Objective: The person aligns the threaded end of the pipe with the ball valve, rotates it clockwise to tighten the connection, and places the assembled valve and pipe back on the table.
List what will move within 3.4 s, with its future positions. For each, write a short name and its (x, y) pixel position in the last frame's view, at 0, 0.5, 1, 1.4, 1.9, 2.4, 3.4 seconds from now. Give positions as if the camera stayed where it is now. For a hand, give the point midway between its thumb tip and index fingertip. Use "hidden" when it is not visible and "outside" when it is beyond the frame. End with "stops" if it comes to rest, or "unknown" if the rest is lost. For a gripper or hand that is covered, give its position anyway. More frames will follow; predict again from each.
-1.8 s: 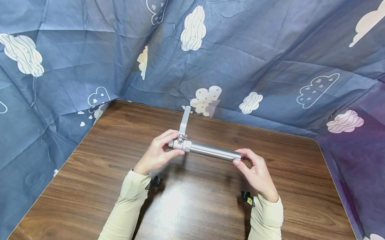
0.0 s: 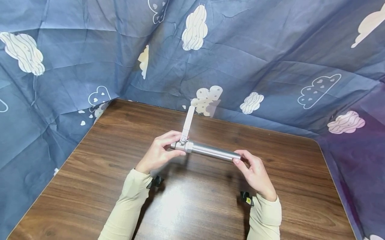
steel ball valve with lever handle: (183, 145) (184, 148) (183, 152) (186, 154) (188, 160) stops
threaded steel pipe: (217, 153) (216, 154) (213, 159) (214, 162) (214, 167) stops
left hand: (192, 146) (194, 149) (193, 153) (194, 155) (195, 162) (195, 163) (192, 156)
right hand: (240, 157) (237, 158) (232, 163) (232, 166) (232, 171) (233, 173) (234, 169)

